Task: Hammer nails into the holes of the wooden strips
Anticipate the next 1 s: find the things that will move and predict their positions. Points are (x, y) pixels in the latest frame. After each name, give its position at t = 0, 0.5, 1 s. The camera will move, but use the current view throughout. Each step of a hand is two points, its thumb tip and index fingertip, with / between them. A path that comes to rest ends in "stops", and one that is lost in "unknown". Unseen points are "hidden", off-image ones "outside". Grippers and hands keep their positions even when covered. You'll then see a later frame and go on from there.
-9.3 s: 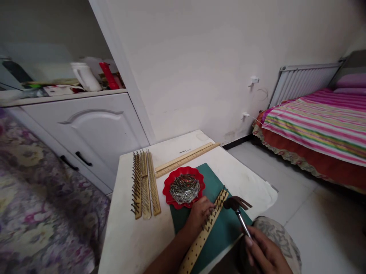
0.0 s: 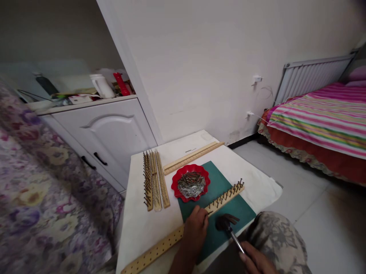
left hand: (205, 216)/(209, 220) (209, 213)/(213, 216) (211, 211)/(214, 215)

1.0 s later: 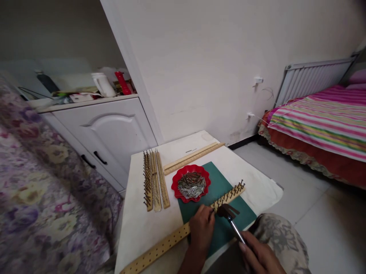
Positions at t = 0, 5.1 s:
left hand: (211, 212)/(215, 216) (204, 212)/(207, 213)

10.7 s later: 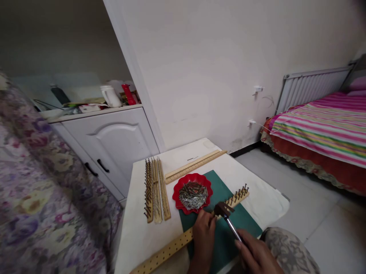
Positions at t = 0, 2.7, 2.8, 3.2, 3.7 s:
metal nail: hidden (203, 208) (203, 208) (206, 212) (207, 216)
left hand: (214, 217)/(216, 224) (201, 218)/(206, 217) (201, 218)/(206, 218) (205, 217)/(208, 213) (206, 218)/(210, 220)

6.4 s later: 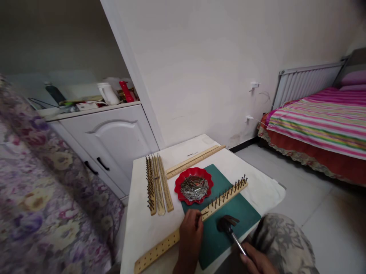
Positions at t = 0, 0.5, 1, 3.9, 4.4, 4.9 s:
metal nail: (204, 214) (209, 207) (210, 207) hidden hidden hidden
metal nail: hidden hidden hidden hidden (193, 190) (202, 217)
left hand: (199, 217)/(202, 219) (207, 212)/(212, 214) (211, 208)/(212, 208) (195, 181)/(196, 183) (188, 194)/(193, 193) (197, 220)/(202, 222)

